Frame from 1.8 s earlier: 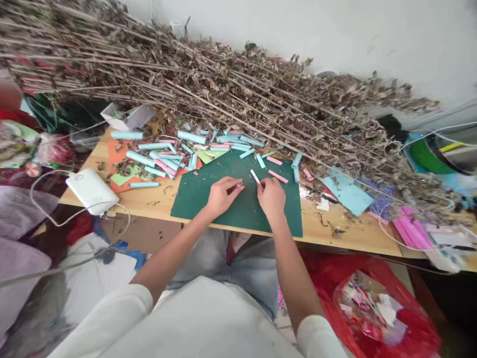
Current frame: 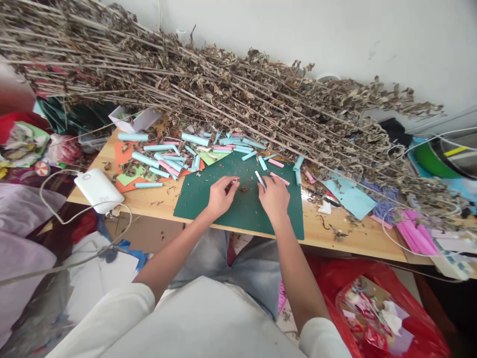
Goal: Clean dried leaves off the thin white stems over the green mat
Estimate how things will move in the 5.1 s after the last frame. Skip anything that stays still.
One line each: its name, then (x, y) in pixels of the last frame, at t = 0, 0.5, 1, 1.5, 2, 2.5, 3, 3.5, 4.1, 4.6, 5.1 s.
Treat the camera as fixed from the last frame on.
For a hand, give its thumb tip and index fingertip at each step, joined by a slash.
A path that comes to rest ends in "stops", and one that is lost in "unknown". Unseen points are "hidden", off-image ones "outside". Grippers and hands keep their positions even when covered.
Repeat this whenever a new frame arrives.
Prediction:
left hand: (238, 182)/(240, 180) (242, 187)/(245, 183) (243, 188)/(245, 187) (244, 189)/(247, 182) (244, 190)/(248, 184) (244, 190)/(246, 188) stops
right hand: (260, 184)/(260, 180) (249, 185)/(249, 183) (255, 187)/(252, 181) (252, 186)/(248, 184) (245, 190)/(242, 187) (247, 188)/(241, 189) (243, 190)/(247, 183) (249, 192)/(246, 187) (266, 190)/(268, 184) (257, 193)/(256, 189) (250, 187)/(247, 186)

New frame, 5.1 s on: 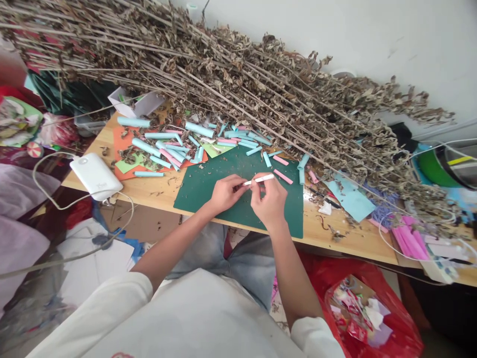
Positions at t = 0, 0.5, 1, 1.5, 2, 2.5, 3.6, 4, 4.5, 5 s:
thin white stick: (259, 180) (276, 179) (265, 185) (268, 186) (277, 186) (277, 188) (259, 189) (259, 189) (260, 189) (259, 182)
right hand: (254, 183)/(252, 182) (268, 180)/(266, 178) (261, 186)/(259, 185) (261, 187)/(261, 184) (273, 183)/(273, 183) (273, 184)/(274, 188) (254, 189)/(252, 190) (253, 188)/(251, 193) (254, 187)/(252, 190) (248, 188)/(247, 181)

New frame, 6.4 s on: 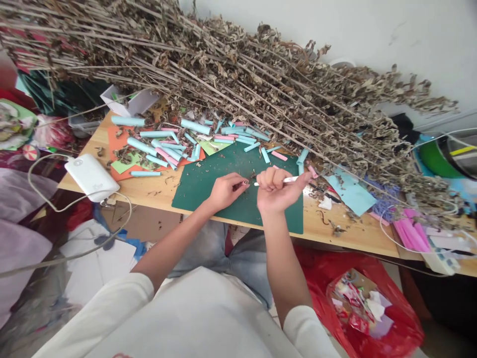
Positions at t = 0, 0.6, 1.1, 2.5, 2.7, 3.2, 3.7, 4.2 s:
thin white stick: (277, 181) (265, 175) (256, 174) (264, 175) (260, 175) (261, 173) (262, 175) (255, 177)
right hand: (317, 171)/(284, 192) (289, 163)/(267, 184) (283, 159)/(259, 183) (296, 157)/(269, 183) (291, 157)/(265, 184) (291, 152)/(268, 181) (288, 156)/(265, 184) (277, 159)/(261, 185)

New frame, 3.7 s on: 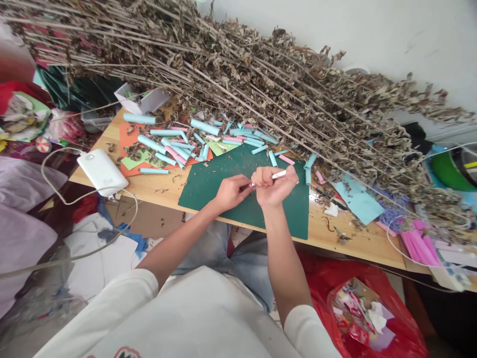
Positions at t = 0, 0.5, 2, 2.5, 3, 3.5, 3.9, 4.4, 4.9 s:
thin white stick: (271, 178) (264, 180) (262, 179) (276, 183) (265, 181) (262, 177) (273, 179) (262, 180) (280, 180)
right hand: (299, 160)/(273, 187) (287, 163)/(269, 188) (287, 161)/(266, 187) (306, 164)/(278, 189) (291, 165)/(269, 190) (285, 160)/(265, 186) (302, 166)/(278, 188) (283, 165)/(266, 187) (323, 171)/(281, 185)

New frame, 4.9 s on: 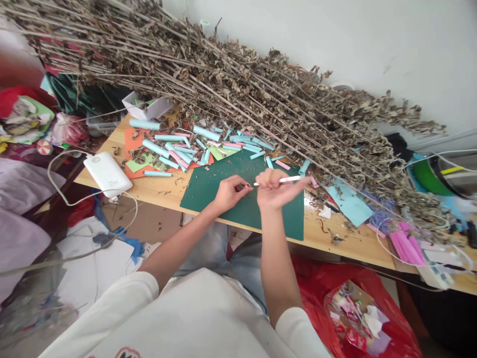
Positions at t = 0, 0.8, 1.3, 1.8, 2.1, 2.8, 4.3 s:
thin white stick: (279, 181) (270, 176) (278, 183) stops
right hand: (317, 173)/(280, 186) (265, 183)/(259, 176) (261, 182)/(261, 179) (255, 185)/(255, 183) (262, 186)/(264, 182) (264, 183)/(263, 182) (256, 189)/(250, 187)

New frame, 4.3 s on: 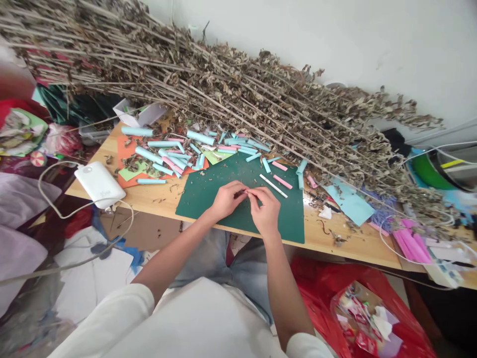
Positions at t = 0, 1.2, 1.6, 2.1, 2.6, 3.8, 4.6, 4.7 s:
thin white stick: (274, 186) (274, 186) (274, 186) (271, 182) (279, 178) (261, 185) (268, 188) (267, 187)
right hand: (252, 193)/(246, 191) (250, 191)/(249, 185) (252, 192)/(249, 192) (268, 184)/(267, 177) (280, 179)/(279, 176) (279, 168)/(268, 191) (293, 171)/(275, 193) (292, 171)/(275, 193)

